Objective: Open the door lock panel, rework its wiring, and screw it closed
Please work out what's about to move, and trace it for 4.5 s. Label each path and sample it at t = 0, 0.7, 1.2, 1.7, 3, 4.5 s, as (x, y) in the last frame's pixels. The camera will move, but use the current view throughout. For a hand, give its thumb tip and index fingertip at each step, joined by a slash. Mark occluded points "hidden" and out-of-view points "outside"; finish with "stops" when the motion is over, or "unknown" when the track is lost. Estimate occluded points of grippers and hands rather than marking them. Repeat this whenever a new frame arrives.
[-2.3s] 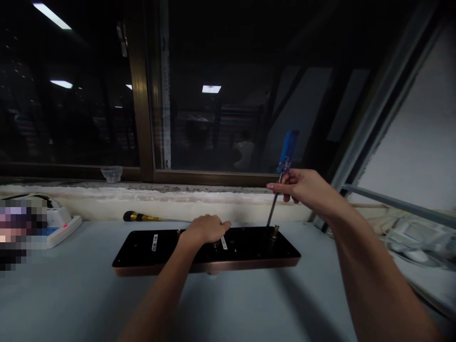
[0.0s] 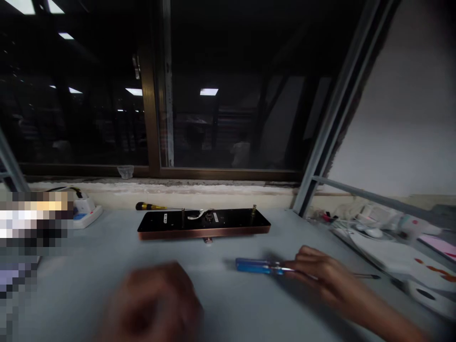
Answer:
black and copper door lock panel: (204, 223) (206, 225) (211, 224) (210, 227) (208, 232) (205, 229)
blue-handled screwdriver: (286, 270) (239, 301) stops
right hand: (286, 272)/(284, 281) (257, 275)/(252, 274) (251, 213)/(249, 222) (255, 216)/(250, 213) (259, 214)/(246, 217) (258, 213)/(244, 213)

